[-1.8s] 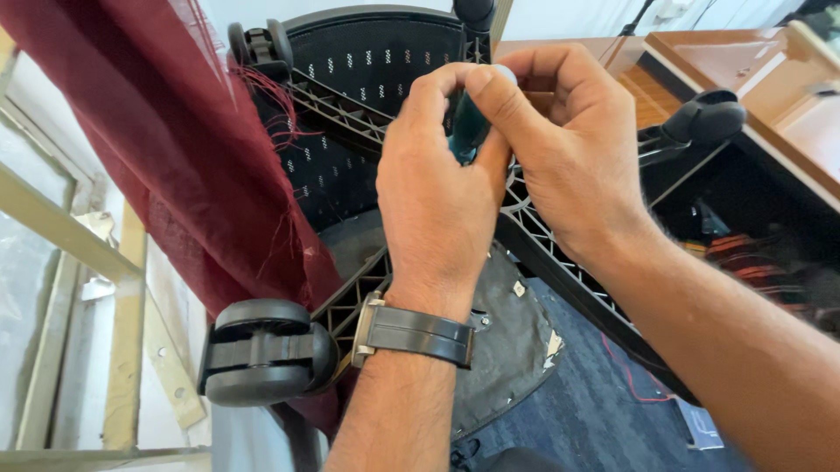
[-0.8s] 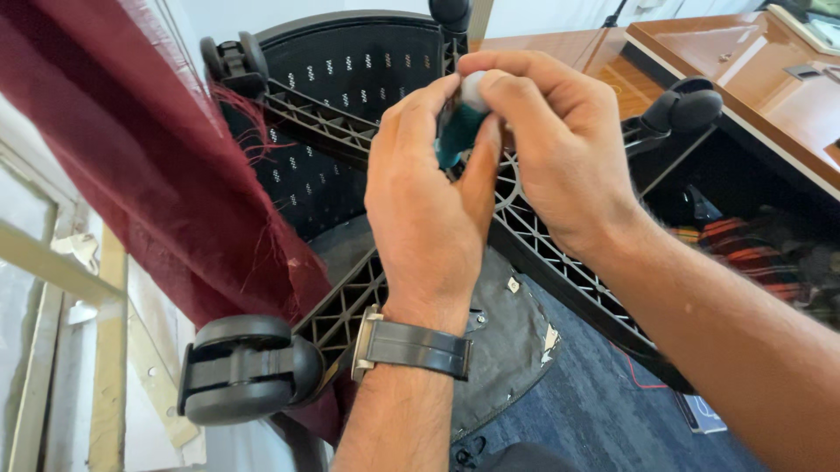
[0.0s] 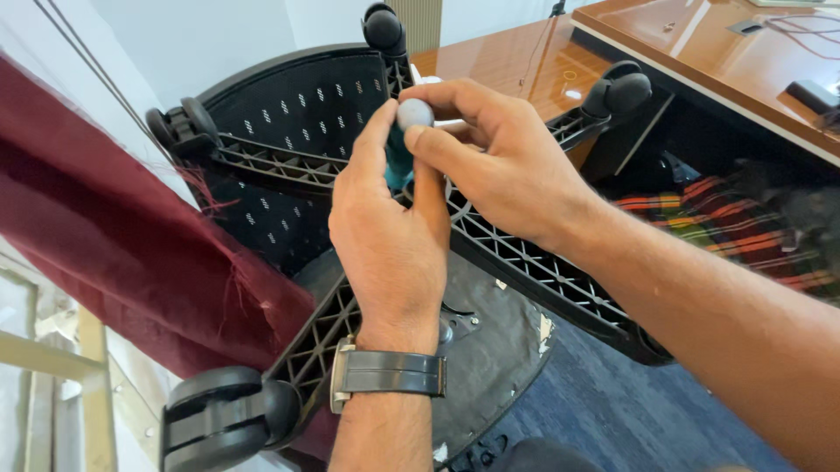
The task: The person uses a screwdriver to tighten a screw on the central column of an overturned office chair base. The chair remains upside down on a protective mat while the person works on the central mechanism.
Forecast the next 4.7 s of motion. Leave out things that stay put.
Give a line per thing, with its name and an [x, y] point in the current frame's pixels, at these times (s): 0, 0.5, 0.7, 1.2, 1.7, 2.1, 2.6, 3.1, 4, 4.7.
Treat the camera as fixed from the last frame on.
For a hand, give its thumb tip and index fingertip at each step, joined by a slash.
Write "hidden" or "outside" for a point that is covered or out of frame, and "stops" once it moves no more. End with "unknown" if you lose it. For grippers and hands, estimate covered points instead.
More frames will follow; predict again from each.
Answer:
teal screwdriver with grey cap: [400, 151] [395, 159] [395, 164] [398, 163] [399, 161] [386, 152] [382, 155] [396, 156] stops
left hand: [430, 148]/[393, 106] [423, 159]/[375, 99] [429, 152]/[366, 111] [428, 155]/[370, 112] [434, 149]/[377, 128] [417, 144]/[365, 111] [409, 156]/[356, 117] [417, 157]/[379, 127] [423, 154]/[369, 122] [424, 147]/[373, 110]
right hand: [416, 137]/[401, 99] [403, 146]/[400, 108] [386, 151]/[420, 122] [384, 144]/[403, 113] [391, 136]/[410, 108] [390, 134]/[389, 100] [379, 136]/[388, 100] [380, 127]/[429, 124] [377, 115]/[402, 94] [380, 120]/[406, 97]

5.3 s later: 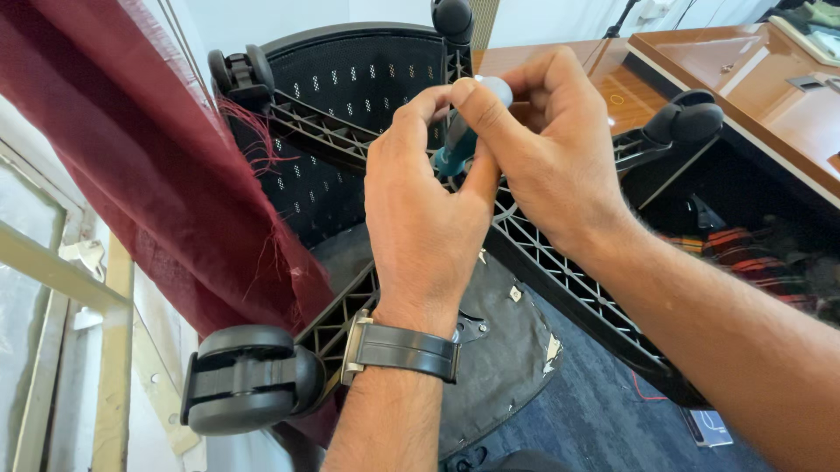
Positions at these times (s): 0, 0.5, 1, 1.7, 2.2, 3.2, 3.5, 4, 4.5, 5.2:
left hand: [498, 132]/[448, 89] [505, 136]/[470, 80] [493, 125]/[455, 86] [506, 133]/[471, 72] [500, 130]/[455, 93] [490, 129]/[450, 102] [496, 127]/[451, 100] [484, 130]/[447, 99] stops
right hand: [471, 92]/[495, 88] [503, 92]/[476, 93] [491, 84]/[461, 89] [480, 101]/[472, 95] [489, 109]/[461, 96] [485, 111]/[460, 77] [487, 109]/[452, 96] [485, 105]/[462, 97] [483, 107]/[472, 82] [473, 113]/[465, 84]

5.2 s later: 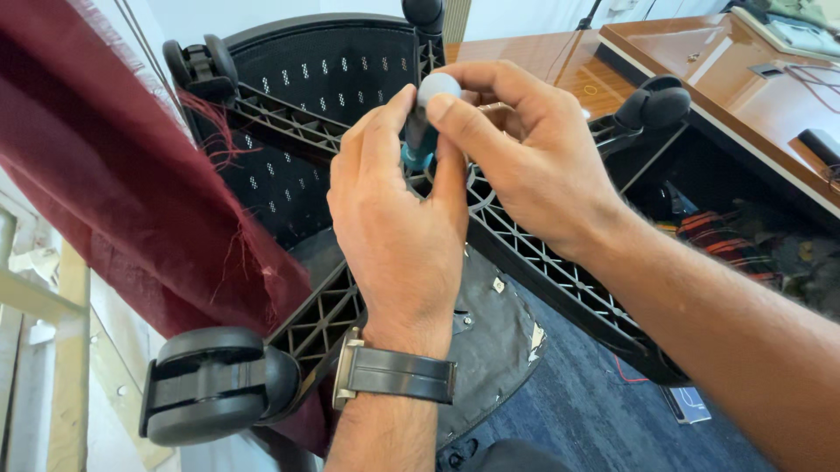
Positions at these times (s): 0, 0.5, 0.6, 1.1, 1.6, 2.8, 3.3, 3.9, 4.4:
left hand: [453, 130]/[411, 95] [454, 133]/[402, 89] [464, 144]/[408, 89] [455, 133]/[405, 89] [445, 120]/[402, 85] [445, 119]/[399, 98] [447, 121]/[402, 104] [443, 114]/[394, 101] [441, 119]/[404, 104]
right hand: [442, 110]/[433, 81] [437, 115]/[437, 86] [426, 108]/[440, 78] [431, 104]/[447, 74] [437, 92]/[428, 60] [447, 63]/[411, 63] [446, 85]/[420, 84] [468, 70]/[458, 68] [436, 97]/[445, 92]

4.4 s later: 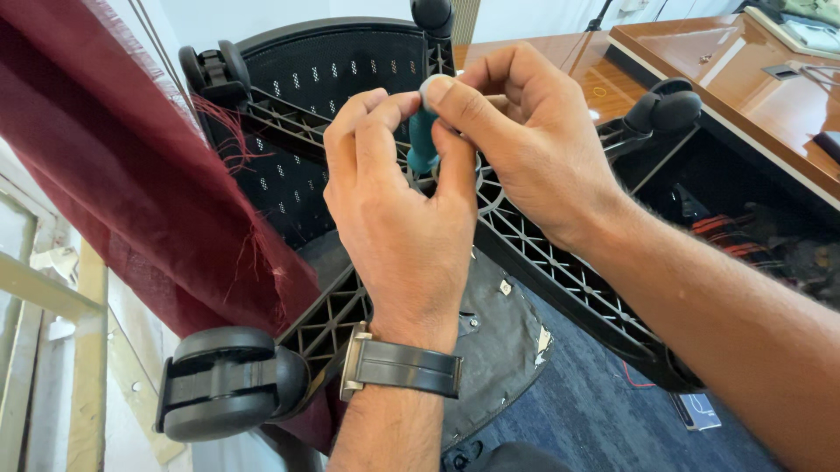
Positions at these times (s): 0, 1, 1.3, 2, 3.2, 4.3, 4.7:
left hand: [449, 118]/[413, 103] [458, 115]/[422, 101] [458, 127]/[431, 119] [467, 116]/[420, 100] [474, 125]/[427, 95] [480, 128]/[417, 80] [477, 126]/[418, 83]
right hand: [445, 97]/[454, 92] [442, 83]/[459, 83] [436, 83]/[453, 85] [463, 74]/[423, 74] [457, 79]/[453, 83] [457, 96]/[444, 86] [456, 89]/[444, 67]

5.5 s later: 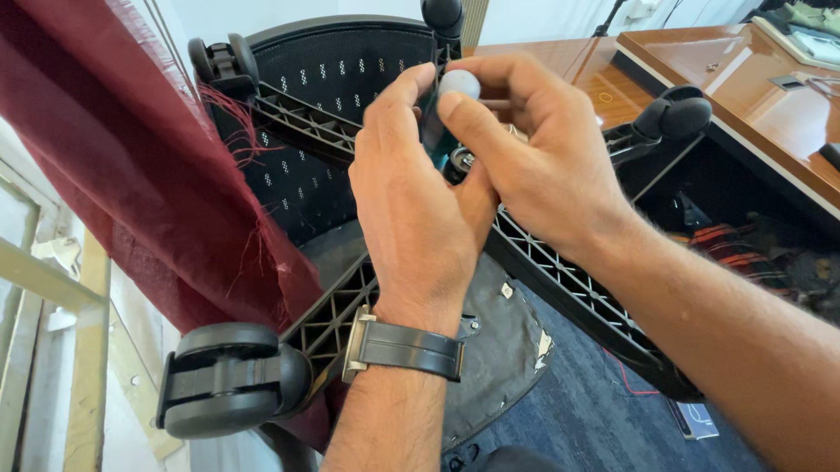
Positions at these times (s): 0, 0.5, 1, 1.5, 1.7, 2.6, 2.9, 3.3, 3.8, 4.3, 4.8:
left hand: [496, 138]/[432, 76] [484, 142]/[439, 99] [479, 138]/[440, 79] [481, 141]/[431, 93] [493, 146]/[438, 90] [481, 139]/[435, 86] [486, 136]/[422, 72] [486, 132]/[441, 82] [491, 122]/[403, 58] [472, 127]/[424, 66] [491, 131]/[441, 82]
right hand: [458, 111]/[456, 82] [445, 105]/[471, 99] [445, 99]/[455, 80] [465, 112]/[474, 69] [453, 102]/[466, 80] [444, 126]/[467, 109] [450, 124]/[477, 111] [453, 104]/[456, 98] [451, 114]/[451, 75] [448, 113]/[451, 72] [446, 93]/[478, 96]

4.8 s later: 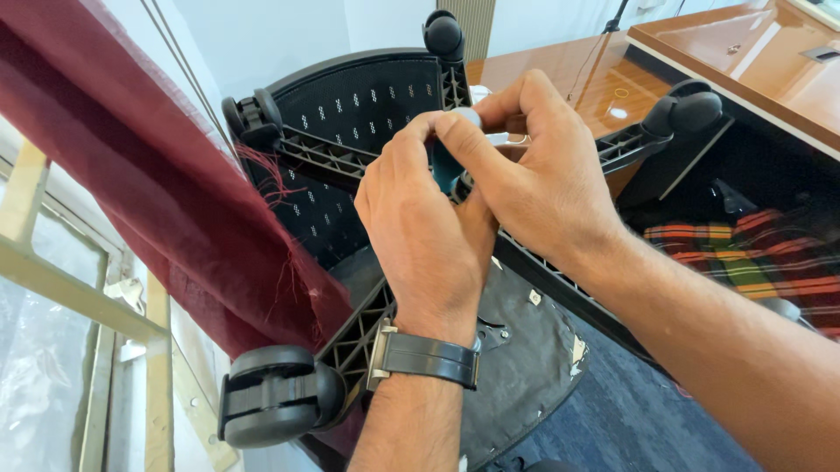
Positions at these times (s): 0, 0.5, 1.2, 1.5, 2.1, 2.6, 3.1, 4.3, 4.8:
left hand: [493, 152]/[442, 117] [496, 151]/[437, 113] [483, 146]/[431, 122] [480, 150]/[434, 108] [484, 147]/[431, 115] [483, 154]/[426, 110] [481, 149]/[439, 116] [481, 152]/[447, 125] [478, 153]/[439, 124]
right hand: [448, 125]/[478, 121] [454, 151]/[443, 105] [449, 151]/[440, 110] [449, 146]/[444, 114] [449, 136]/[446, 126] [452, 130]/[457, 124] [453, 142]/[484, 142] [450, 160]/[452, 118] [446, 152]/[479, 137]

